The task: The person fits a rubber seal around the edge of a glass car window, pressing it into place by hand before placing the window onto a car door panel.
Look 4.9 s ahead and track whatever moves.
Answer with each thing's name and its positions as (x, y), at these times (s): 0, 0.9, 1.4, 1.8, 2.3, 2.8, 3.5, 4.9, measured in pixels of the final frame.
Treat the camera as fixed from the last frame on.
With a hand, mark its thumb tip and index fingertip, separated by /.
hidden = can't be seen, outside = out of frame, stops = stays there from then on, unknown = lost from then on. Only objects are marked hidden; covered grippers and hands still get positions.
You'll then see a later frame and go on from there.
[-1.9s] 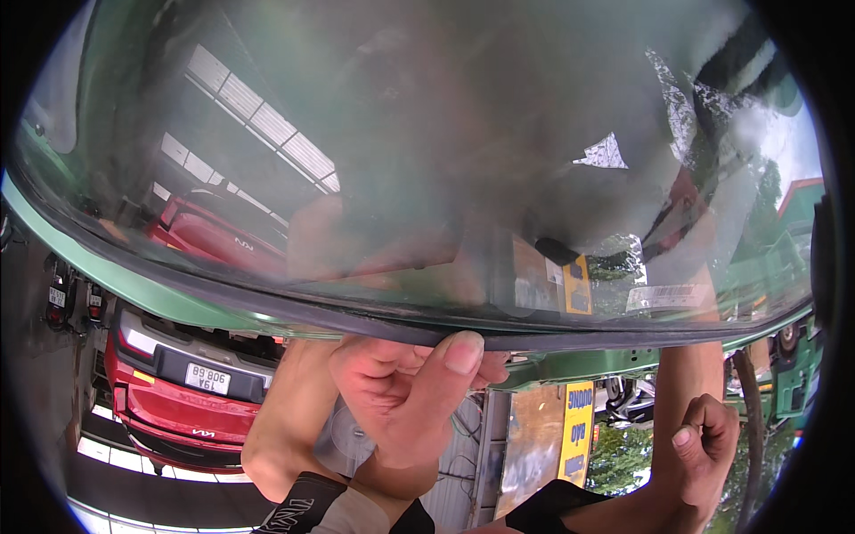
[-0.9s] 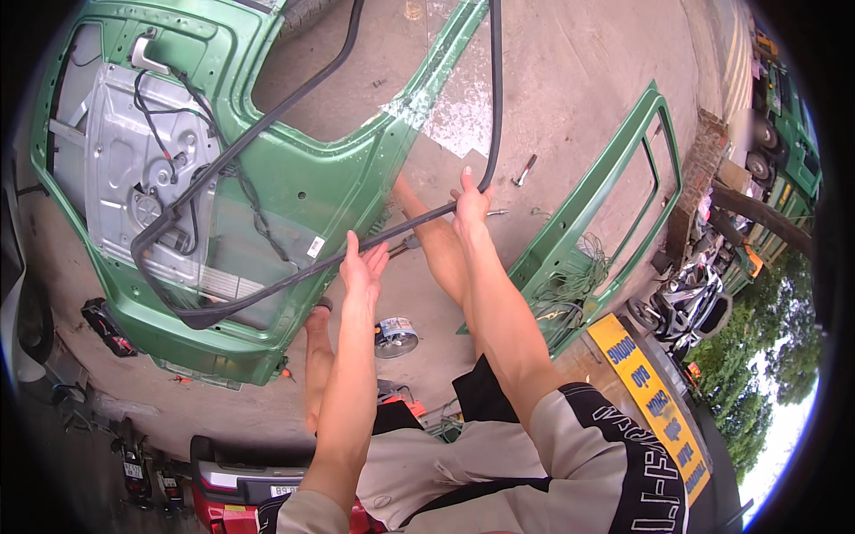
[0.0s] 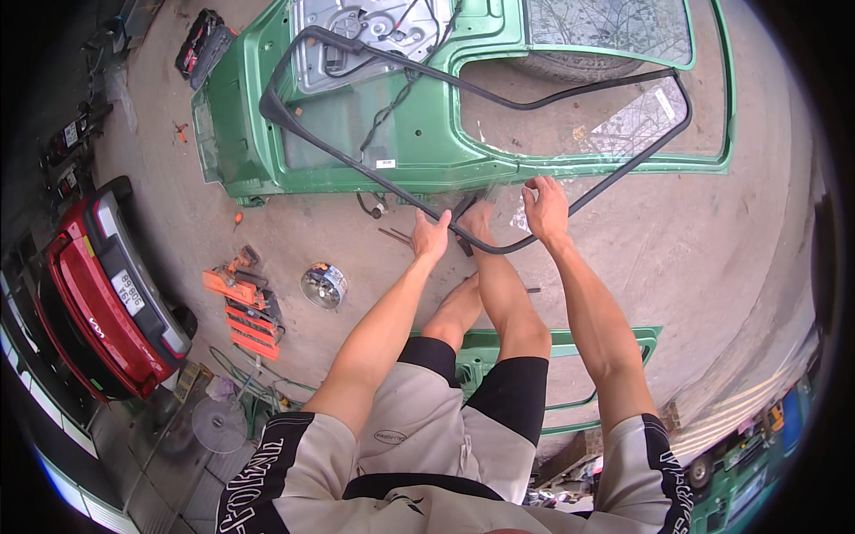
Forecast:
glass car window pane: (461, 147) (426, 146) (424, 143) (422, 145) (424, 144) (425, 147) (421, 145) (443, 154)
black rubber window seal: (407, 199) (453, 94) (421, 73) (417, 72) (413, 70) (413, 74) (420, 81) (448, 90)
left hand: (450, 213)/(414, 211) (429, 189)/(423, 195) (402, 178)/(391, 186) (405, 171)/(386, 186) (414, 168)/(390, 185) (416, 166)/(383, 184) (411, 166)/(386, 185) (423, 181)/(420, 203)
right hand: (525, 189)/(531, 182) (450, 74)/(457, 76) (412, 47)/(418, 46) (410, 50)/(420, 47) (411, 48)/(417, 47) (411, 54)/(419, 49) (392, 71)/(404, 51) (440, 69)/(444, 79)

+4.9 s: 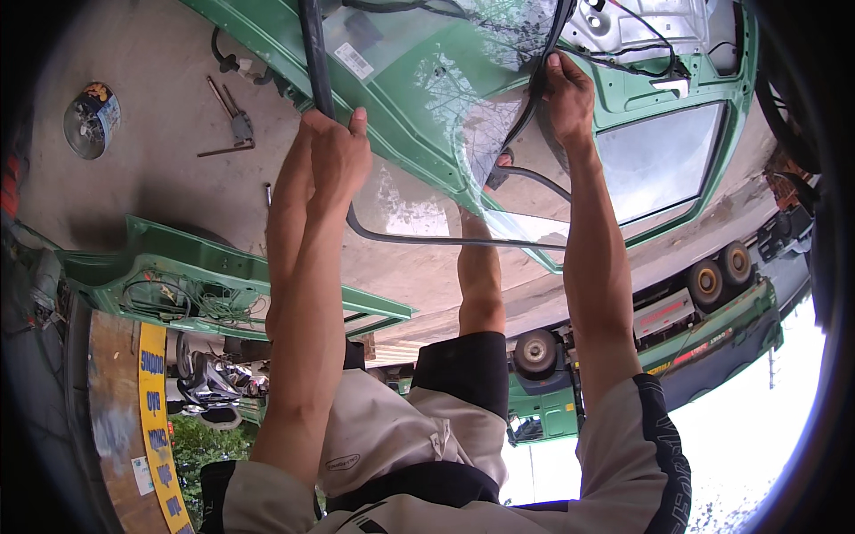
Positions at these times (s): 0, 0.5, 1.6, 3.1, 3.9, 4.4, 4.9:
glass car window pane: (427, 113) (419, 117) (427, 124) (424, 127) (422, 133) stops
black rubber window seal: (534, 91) (533, 76) (531, 77) (519, 92) (509, 106) (496, 131) (503, 123)
left hand: (365, 111)/(325, 125) (366, 110)/(327, 120) (366, 108)/(326, 121) (350, 105)/(311, 116) (350, 103)/(306, 114) (352, 106)/(311, 117) (353, 104)/(303, 115)
right hand: (551, 56)/(532, 57) (559, 59)/(541, 52) (548, 55)/(525, 58) (498, 103)/(515, 101) (471, 131)/(498, 108) (453, 179)/(473, 163) (470, 149)/(492, 127)

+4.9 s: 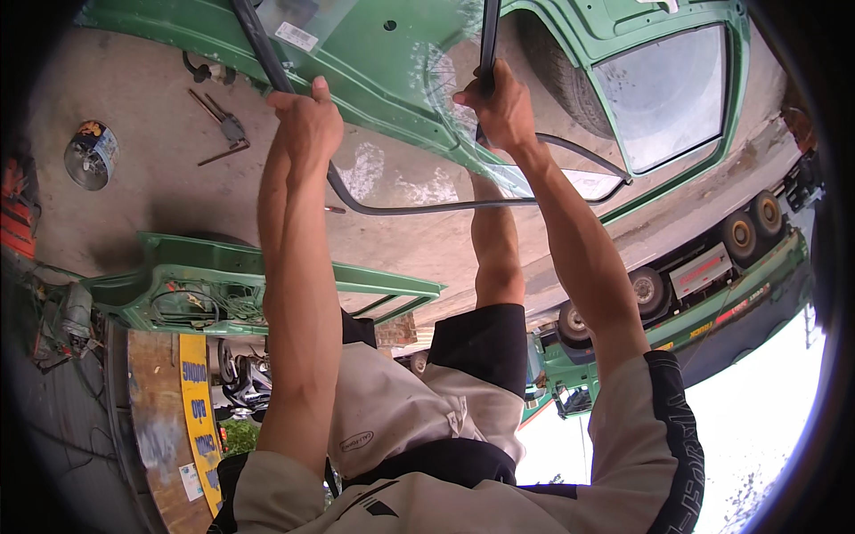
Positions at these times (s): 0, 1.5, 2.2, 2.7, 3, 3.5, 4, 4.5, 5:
glass car window pane: (394, 93) (403, 103) (402, 108) (407, 124) (408, 123) (406, 115) (387, 77) (468, 149) (505, 276)
black rubber window seal: (486, 67) (487, 94) (483, 105) (480, 119) (485, 119) (485, 119) (448, 107) (526, 161) (530, 271)
left hand: (322, 77)/(280, 99) (321, 75)/(278, 100) (320, 74)/(276, 97) (319, 76)/(277, 87) (318, 70)/(272, 95) (315, 73)/(272, 98) (279, 83)/(249, 75) unknown
right hand: (458, 100)/(478, 74) (457, 123)/(478, 116) (457, 130)/(473, 111) (451, 150)/(469, 129) (458, 149)/(478, 139) (453, 155)/(480, 133) (449, 140)/(469, 122) (363, 282)/(358, 267) (444, 349)/(448, 338)

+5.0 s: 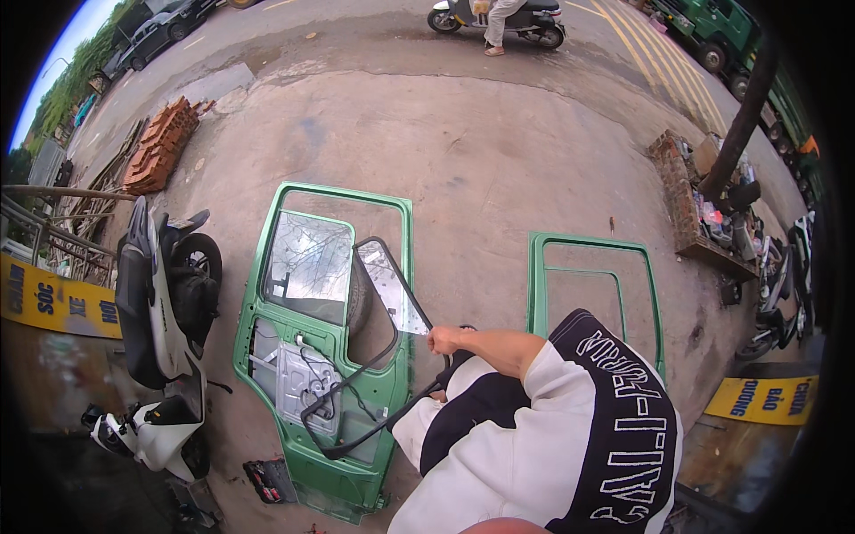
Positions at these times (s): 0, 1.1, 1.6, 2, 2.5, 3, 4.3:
glass car window pane: (378, 374) (417, 360) (393, 362) (386, 363) (382, 373) (374, 385) (392, 362)
black rubber window seal: (381, 355) (437, 328) (377, 361) (379, 354) (374, 358) (367, 362) (395, 338)
left hand: (414, 463)/(413, 464) (432, 348)/(434, 347) (361, 391)/(360, 393) (339, 370)/(341, 371) (402, 407)/(408, 408) (413, 420)/(421, 421) (399, 358)/(400, 360)

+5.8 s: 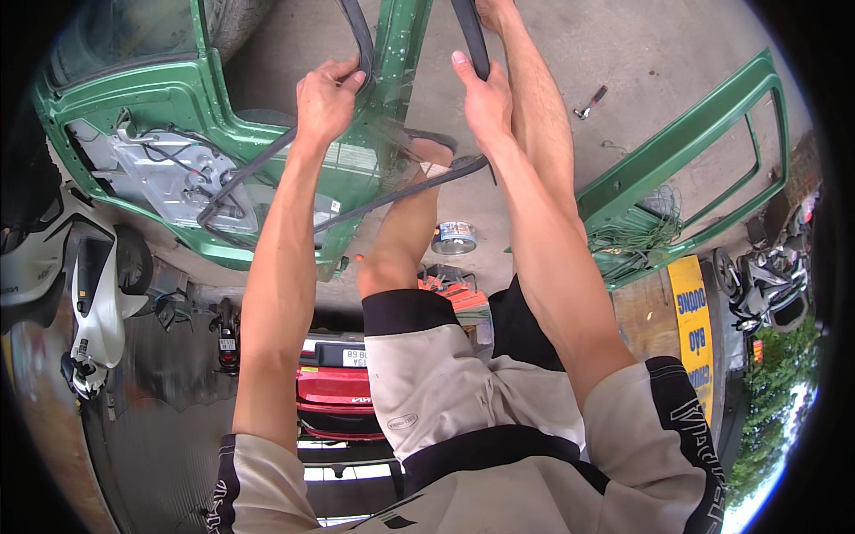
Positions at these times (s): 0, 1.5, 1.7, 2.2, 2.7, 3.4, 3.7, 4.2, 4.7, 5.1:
left hand: (359, 70)/(356, 58) (357, 88)/(354, 64) (371, 103)/(353, 73) (372, 95)/(360, 75) (356, 47)/(370, 43) (350, 52)/(361, 45) (352, 52)/(362, 44) (349, 53)/(358, 42) (361, 72)/(341, 46) (358, 73)/(351, 48)

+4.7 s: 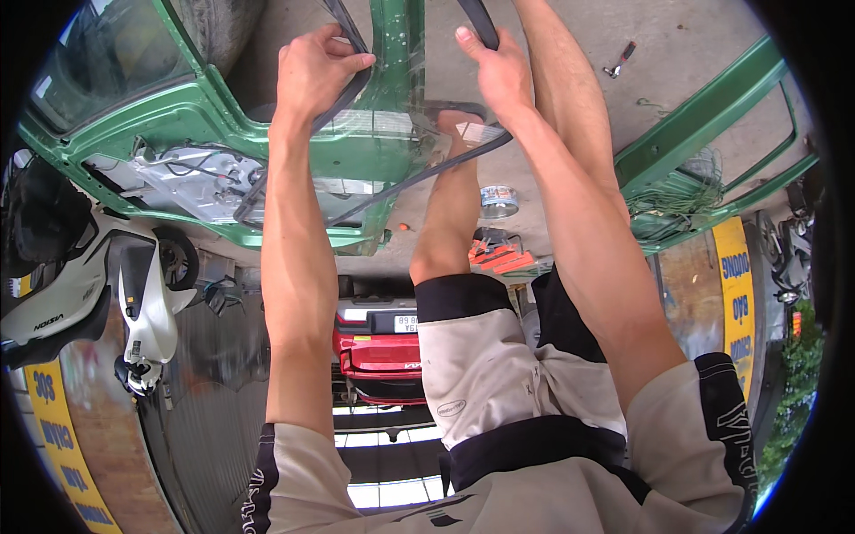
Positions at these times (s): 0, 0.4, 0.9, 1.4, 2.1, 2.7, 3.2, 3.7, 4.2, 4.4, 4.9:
black rubber window seal: (363, 64) (365, 63) (369, 61) (372, 58) (366, 53) (371, 54) (370, 55) (369, 58) (369, 58) (373, 57) (365, 44)
left hand: (369, 59)/(343, 35) (366, 60)/(354, 34) (368, 59)/(352, 30) (371, 59)/(360, 37) (368, 62)/(355, 49) (374, 47)/(364, 33) (373, 52)/(353, 48) (339, 20)/(358, 34) (339, 22)/(365, 30) (351, 25)/(369, 30) (379, 46)/(364, 45)

